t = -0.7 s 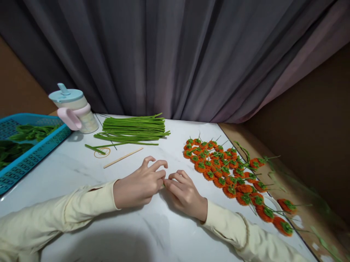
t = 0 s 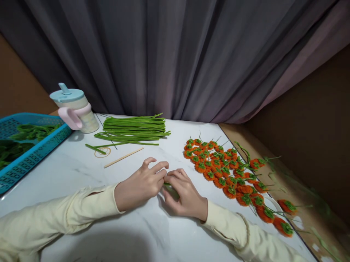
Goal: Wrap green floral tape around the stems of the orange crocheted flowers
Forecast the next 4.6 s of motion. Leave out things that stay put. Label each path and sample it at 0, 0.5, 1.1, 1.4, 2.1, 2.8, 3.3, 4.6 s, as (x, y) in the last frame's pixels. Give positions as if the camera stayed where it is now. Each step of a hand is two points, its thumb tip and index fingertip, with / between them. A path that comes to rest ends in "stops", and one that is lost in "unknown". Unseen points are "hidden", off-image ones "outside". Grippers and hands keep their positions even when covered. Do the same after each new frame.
orange crocheted flower with stem: hidden hidden (160, 197) (147, 202) (159, 194) hidden hidden hidden
green floral tape roll: (171, 191) (187, 211) hidden hidden hidden hidden hidden hidden
left hand: (162, 177)/(159, 183) (164, 183)/(157, 187) (160, 199)/(153, 199) (161, 200)/(150, 202) (161, 194)/(152, 196) (162, 186)/(156, 190) (163, 186)/(155, 191) (164, 180)/(155, 187)
right hand: (165, 191)/(161, 185) (162, 189)/(161, 190) (166, 196)/(158, 197) (165, 197)/(159, 198) (167, 197)/(161, 193) (169, 195)/(162, 189) (167, 192)/(161, 190) (169, 188)/(161, 186)

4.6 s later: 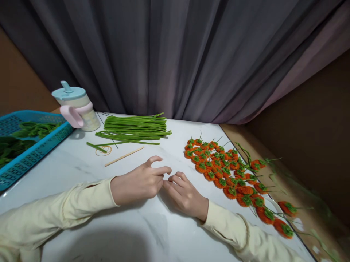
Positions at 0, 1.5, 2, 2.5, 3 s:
orange crocheted flower with stem: hidden (156, 182) (155, 183) (157, 188) (163, 192)
left hand: (164, 179)/(155, 186) (162, 191)/(156, 190) (164, 199)/(156, 197) (162, 200)/(159, 193) (159, 184)/(155, 193)
right hand: (169, 187)/(161, 186) (170, 193)/(162, 190) (171, 192)/(164, 195) (171, 197)/(164, 201) (170, 194)/(164, 198)

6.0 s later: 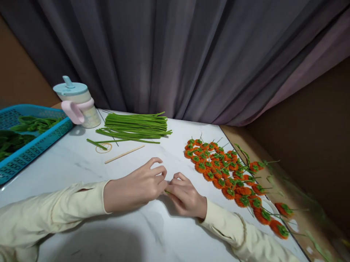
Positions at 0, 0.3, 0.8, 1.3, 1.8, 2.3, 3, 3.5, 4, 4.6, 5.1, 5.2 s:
orange crocheted flower with stem: (151, 197) (151, 199) (148, 201) (165, 192) (148, 198) (148, 198) (148, 199) (162, 188) (151, 195) hidden hidden hidden
left hand: (159, 183)/(158, 192) (158, 194)/(152, 198) (160, 201)/(154, 197) (160, 185)/(159, 195) (165, 199)/(158, 196) (160, 181)/(163, 192) (166, 193)/(163, 183) (161, 183)/(157, 192) (160, 191)/(154, 192) (163, 177)/(156, 186) (158, 182)/(155, 189) (161, 185)/(155, 189)
right hand: (169, 192)/(162, 193) (168, 196)/(159, 196) (167, 195)/(162, 197) (170, 194)/(161, 192) (171, 196)/(162, 197) (170, 190)/(164, 193) (170, 196)/(165, 200) (169, 190)/(164, 192) (169, 192)/(163, 191) (167, 187)/(164, 187) (166, 191)/(161, 188) (166, 191)/(162, 189)

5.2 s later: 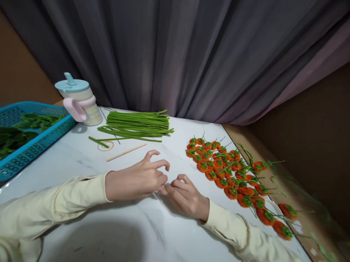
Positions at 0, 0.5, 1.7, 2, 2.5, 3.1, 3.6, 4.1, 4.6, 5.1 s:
green floral tape roll: hidden hidden hidden hidden (186, 201) (185, 201) (184, 201) (183, 199) (179, 200) (180, 200)
left hand: (162, 184)/(156, 188) (165, 176)/(158, 186) (162, 179)/(158, 187) (168, 184)/(158, 187) (160, 173)/(156, 180) (162, 174)/(160, 184) (156, 176)/(161, 183) (169, 183)/(161, 189) (158, 178)/(155, 188) (163, 181)/(159, 184)
right hand: (168, 190)/(163, 188) (170, 188)/(164, 187) (171, 185)/(166, 184) (172, 185)/(167, 185) (167, 177)/(168, 179) (171, 179)/(170, 182) (169, 181)/(167, 182) (170, 181)/(166, 186) (173, 184)/(167, 186) (170, 188)/(165, 192)

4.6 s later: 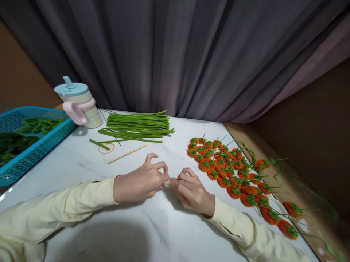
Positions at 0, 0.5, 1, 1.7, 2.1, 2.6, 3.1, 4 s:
left hand: (160, 179)/(157, 190) (165, 183)/(161, 185) (168, 176)/(162, 184) (167, 172)/(163, 179) (161, 178)/(157, 189) (163, 170)/(163, 177) (165, 176)/(164, 185) (173, 188)/(164, 189)
right hand: (174, 185)/(169, 188) (172, 189)/(167, 193) (172, 184)/(167, 185) (170, 181)/(169, 185) (167, 187)/(169, 188) (174, 175)/(168, 178) (172, 183)/(170, 186) (176, 185)/(170, 187)

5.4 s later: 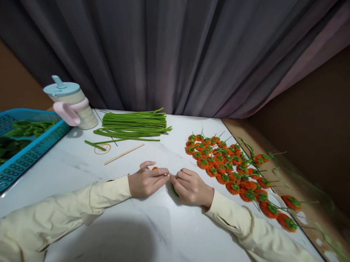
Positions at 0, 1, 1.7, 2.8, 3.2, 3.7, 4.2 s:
left hand: (163, 177)/(167, 181) (157, 176)/(165, 179) (160, 172)/(164, 177) (165, 172)/(164, 177) (167, 174)/(166, 175) (163, 171)/(165, 174) (165, 177)/(168, 175)

